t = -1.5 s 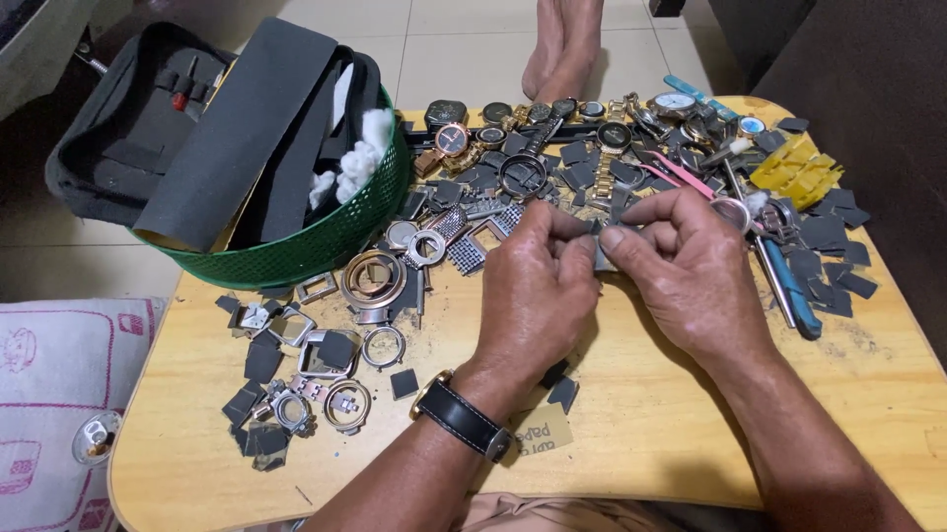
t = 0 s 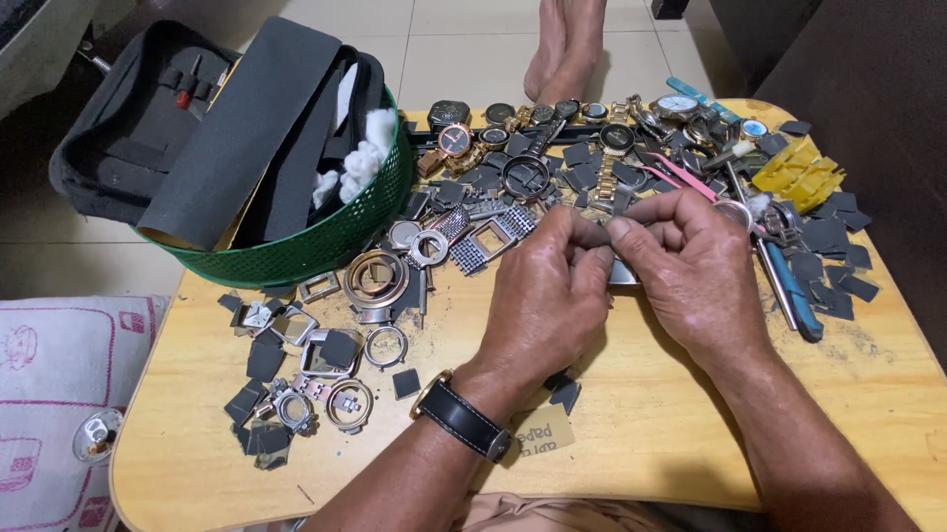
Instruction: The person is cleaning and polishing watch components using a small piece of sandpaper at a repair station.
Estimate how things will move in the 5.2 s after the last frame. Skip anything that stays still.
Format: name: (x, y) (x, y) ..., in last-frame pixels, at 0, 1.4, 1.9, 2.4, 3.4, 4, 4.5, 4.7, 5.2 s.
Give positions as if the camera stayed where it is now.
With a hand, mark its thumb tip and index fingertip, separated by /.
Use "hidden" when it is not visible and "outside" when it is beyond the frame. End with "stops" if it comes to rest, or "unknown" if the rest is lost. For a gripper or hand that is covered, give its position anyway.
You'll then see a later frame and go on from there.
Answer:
small silver rectangular watch case: (617, 266) (594, 239) (598, 250) (612, 258) (610, 260) (609, 259) (609, 259) (600, 249) (598, 254)
left hand: (606, 259)/(605, 257) (580, 245)/(576, 235) (590, 247)/(585, 242) (598, 254)/(597, 248) (596, 253)/(593, 250) (593, 257)/(591, 252) (589, 253)/(587, 249) (580, 246)/(581, 239) (581, 244)/(584, 229)
right hand: (620, 234)/(627, 220) (607, 261)/(614, 219) (610, 247)/(616, 229) (622, 240)/(618, 222) (620, 240)/(635, 209) (620, 236)/(641, 205) (637, 232)/(637, 214) (642, 228)/(665, 179) (611, 243)/(610, 231)

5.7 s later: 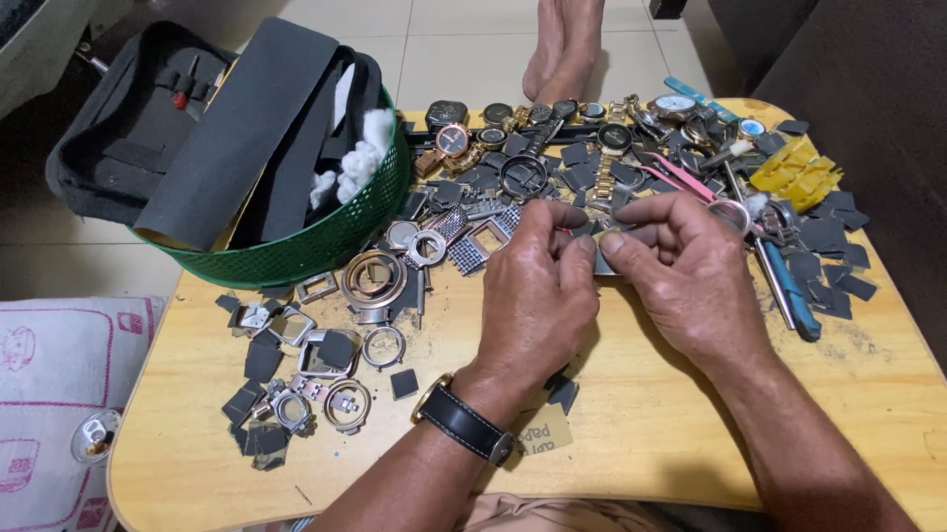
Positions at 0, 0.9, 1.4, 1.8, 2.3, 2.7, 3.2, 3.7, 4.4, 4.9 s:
small silver rectangular watch case: (601, 259) (582, 228) (580, 224) (582, 229) (590, 241) (597, 246) (568, 246) (566, 247) (565, 245) (584, 249)
small dark sandpaper piece: (604, 233) (671, 228) hidden hidden hidden hidden hidden hidden hidden hidden
small dark sandpaper piece: hidden (622, 250) (627, 245) (657, 213) (646, 221) (602, 235) (673, 212) hidden hidden hidden
left hand: (583, 248)/(583, 222) (568, 230)/(569, 214) (562, 228)/(563, 208) (565, 233)/(569, 214) (573, 245)/(596, 220) (589, 248)/(597, 234) (590, 244)/(594, 236) (591, 244)/(596, 238) (591, 240)/(595, 233) (578, 232)/(585, 242)
right hand: (615, 249)/(623, 215) (682, 236)/(683, 226) (615, 262)/(642, 259) (662, 222)/(669, 229) (657, 235)/(658, 224) (629, 255)/(614, 232) (656, 217)/(679, 190) (644, 218)/(668, 223) (663, 207)/(666, 188) (654, 225)/(652, 209)

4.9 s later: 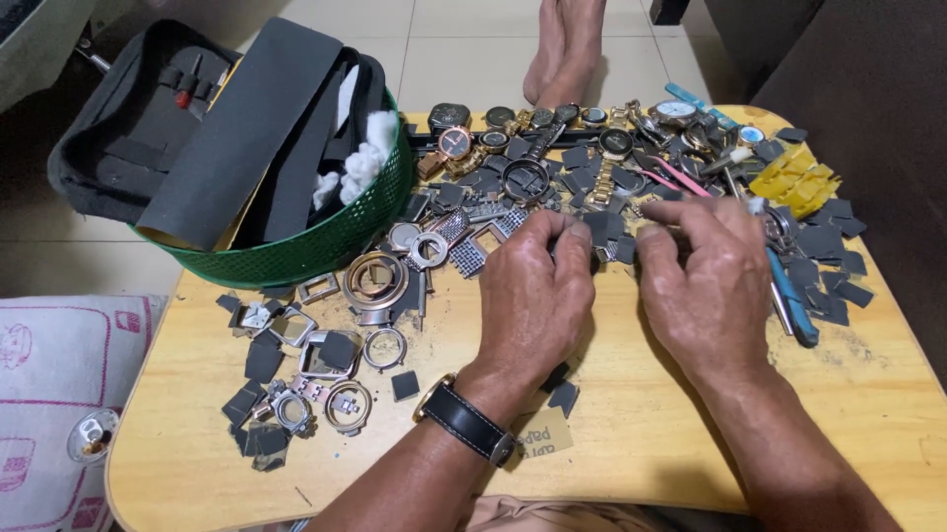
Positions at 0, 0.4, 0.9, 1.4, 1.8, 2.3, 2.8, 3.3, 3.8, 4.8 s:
small silver rectangular watch case: (584, 252) (599, 255) (599, 254) (594, 252) (601, 247) (610, 252) (619, 262) (601, 253) (594, 247) (609, 258)
small dark sandpaper piece: (598, 228) (605, 230) (643, 214) (596, 233) (603, 238) (614, 231) (619, 229) (613, 226) (611, 243) (615, 227)
left hand: (578, 235)/(585, 245) (587, 242)/(594, 254) (585, 247)/(577, 219) (581, 245)/(583, 220) (584, 247)/(592, 220) (592, 250)/(595, 242) (595, 252)/(601, 254) (586, 247)/(588, 238) (593, 258)/(590, 230) (592, 251)/(602, 227)
right hand: (654, 228)/(652, 212) (621, 230)/(627, 228) (652, 224)/(653, 213) (615, 250)/(621, 233) (625, 246)/(630, 202) (629, 233)/(643, 208) (637, 225)/(651, 210) (621, 249)/(638, 198) (618, 246)/(621, 233) (628, 235)/(644, 214)

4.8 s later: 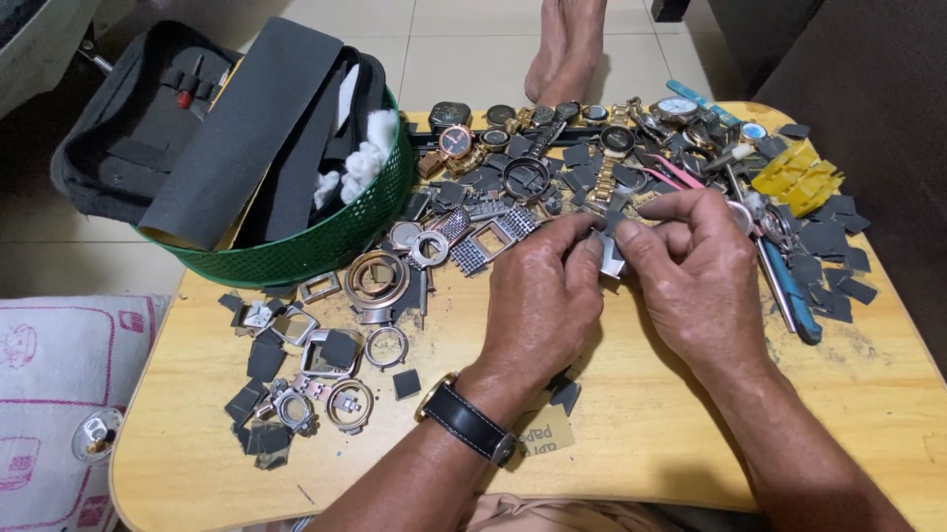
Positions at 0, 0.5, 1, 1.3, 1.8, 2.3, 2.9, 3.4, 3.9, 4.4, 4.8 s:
small dark sandpaper piece: (616, 226) (615, 224) (618, 227) (614, 225) (606, 235) (619, 215) (618, 227) (619, 224) (618, 224) (603, 240) (603, 246)
left hand: (592, 250)/(603, 225) (581, 245)/(597, 214) (607, 254)/(584, 203) (591, 248)/(598, 240) (603, 259)/(592, 219) (601, 260)/(615, 261) (600, 263)/(601, 223) (600, 262)/(592, 217) (596, 262)/(586, 214) (592, 251)/(597, 225) (590, 260)/(614, 235)
right hand: (629, 234)/(645, 213) (619, 250)/(631, 206) (633, 234)/(651, 211) (621, 243)/(633, 208) (619, 254)/(621, 229) (630, 237)/(649, 211) (624, 240)/(632, 223) (625, 246)/(636, 216) (629, 242)/(641, 215) (616, 251)/(631, 223) (614, 252)/(618, 232)

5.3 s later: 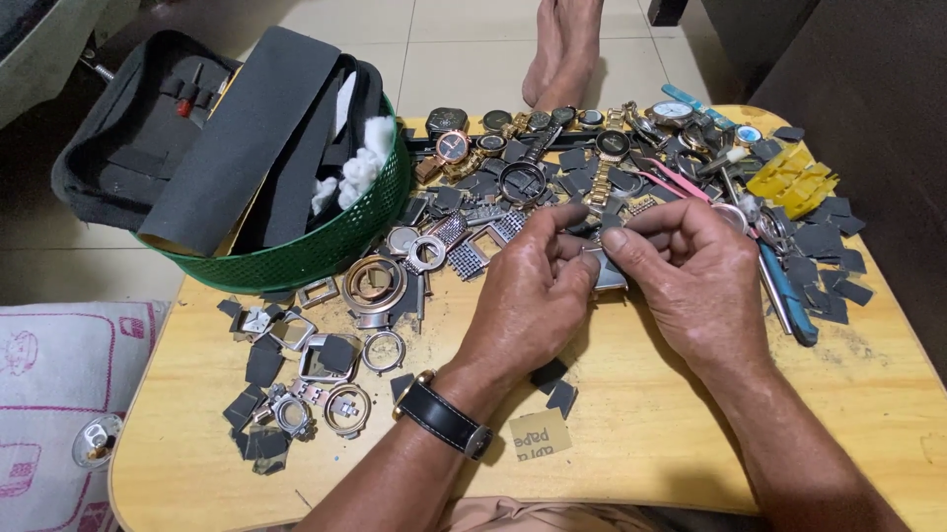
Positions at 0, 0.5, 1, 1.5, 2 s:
small dark sandpaper piece: (610, 226) (602, 233) (610, 228) (604, 246) (613, 230)
left hand: (593, 263)/(581, 208) (597, 254)/(588, 209) (596, 265)/(599, 228) (593, 263)/(607, 235) (587, 262)/(588, 237)
right hand: (614, 245)/(630, 230) (611, 249)/(609, 239) (620, 240)/(625, 223) (618, 255)/(613, 224) (625, 251)/(627, 216)

